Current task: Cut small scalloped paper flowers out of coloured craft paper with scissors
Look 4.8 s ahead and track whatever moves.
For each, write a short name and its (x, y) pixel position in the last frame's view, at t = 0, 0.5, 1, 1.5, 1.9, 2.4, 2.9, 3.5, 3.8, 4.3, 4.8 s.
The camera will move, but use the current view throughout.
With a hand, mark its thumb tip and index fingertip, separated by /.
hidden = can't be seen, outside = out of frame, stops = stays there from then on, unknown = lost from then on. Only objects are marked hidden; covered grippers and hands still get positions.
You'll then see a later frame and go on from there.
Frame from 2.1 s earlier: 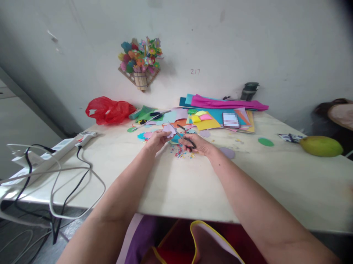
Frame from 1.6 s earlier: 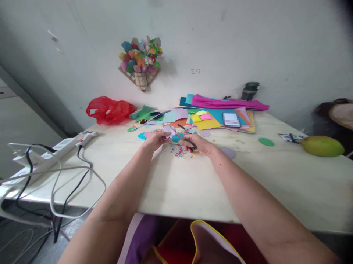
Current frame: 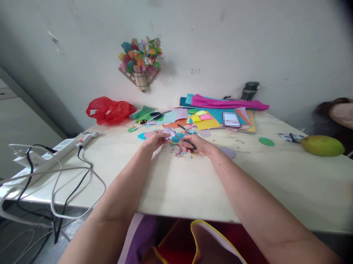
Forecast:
lilac scalloped paper flower: (168, 133) (169, 134) (170, 134) (171, 135) (173, 136) (173, 136) (173, 136) (173, 137) (173, 137) (175, 136) (177, 138)
left hand: (170, 136)/(168, 135) (170, 136)/(169, 135) (171, 135)/(171, 133) (172, 135)/(171, 134) (173, 136)/(169, 136) (174, 136)/(168, 137) (174, 137)/(169, 138) (173, 136)/(168, 137) (173, 137)/(168, 138) (175, 137)/(170, 139) (176, 138)/(174, 139)
right hand: (177, 146)/(182, 147) (177, 145)/(182, 145) (177, 145)/(182, 144) (177, 144)/(182, 144) (177, 143)/(181, 144) (177, 144)/(180, 143) (177, 144)/(182, 144) (176, 145)/(182, 144) (176, 146)/(181, 144) (181, 145)/(184, 141) (186, 144)/(188, 139)

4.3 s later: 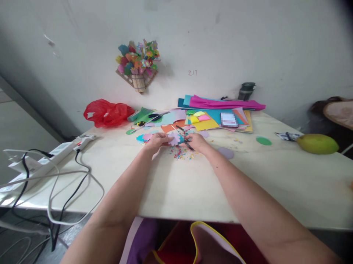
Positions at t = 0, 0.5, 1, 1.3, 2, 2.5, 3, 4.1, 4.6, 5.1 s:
lilac scalloped paper flower: (174, 138) (176, 139) (177, 140) (178, 140) (180, 142) (180, 139) (179, 139) (180, 141) (181, 136) (184, 132)
left hand: (174, 139)/(169, 141) (175, 139)/(172, 140) (176, 139)/(173, 140) (178, 141)/(175, 141) (180, 142)/(177, 144) (179, 138)/(176, 142) (179, 138)/(176, 142) (180, 139)/(178, 143) (176, 142)/(178, 139) (179, 141)/(176, 141)
right hand: (180, 146)/(183, 142) (185, 145)/(186, 140) (189, 140)/(187, 140) (183, 135)/(179, 137) (183, 138)/(180, 137) (184, 135)/(184, 136) (183, 137)/(183, 138) (183, 141)/(179, 136) (185, 138)/(182, 137) (189, 135)/(185, 133)

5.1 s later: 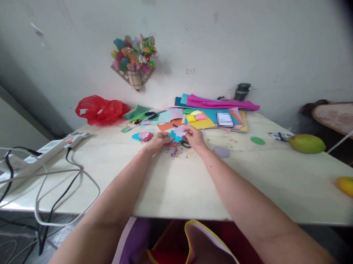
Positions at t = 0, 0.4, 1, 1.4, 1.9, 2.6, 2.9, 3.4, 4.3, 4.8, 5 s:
black-handled scissors: (184, 142) (184, 142) (184, 139) (183, 137) (186, 132) (186, 129) (186, 130) (184, 129) (184, 129) (187, 130) (185, 132)
lilac scalloped paper flower: (181, 131) (192, 131) (189, 129) (189, 129) hidden hidden hidden hidden hidden hidden hidden
left hand: (175, 140)/(173, 140) (175, 139)/(172, 140) (174, 136)/(173, 138) (173, 135)/(172, 136) (173, 136)/(172, 137) (177, 144)/(177, 145) (178, 145)/(176, 146) (177, 138)/(174, 140) (177, 137)/(178, 138) (174, 134)/(175, 134) (173, 133)/(173, 133)
right hand: (186, 134)/(182, 131) (198, 135)/(197, 130) (187, 143)/(186, 139) (187, 143)/(184, 137) (180, 135)/(182, 131) (180, 135)/(183, 129) (181, 136)/(182, 129) (180, 133)/(182, 127) (177, 133)/(182, 129) (179, 131)/(184, 129) (178, 131)/(182, 135)

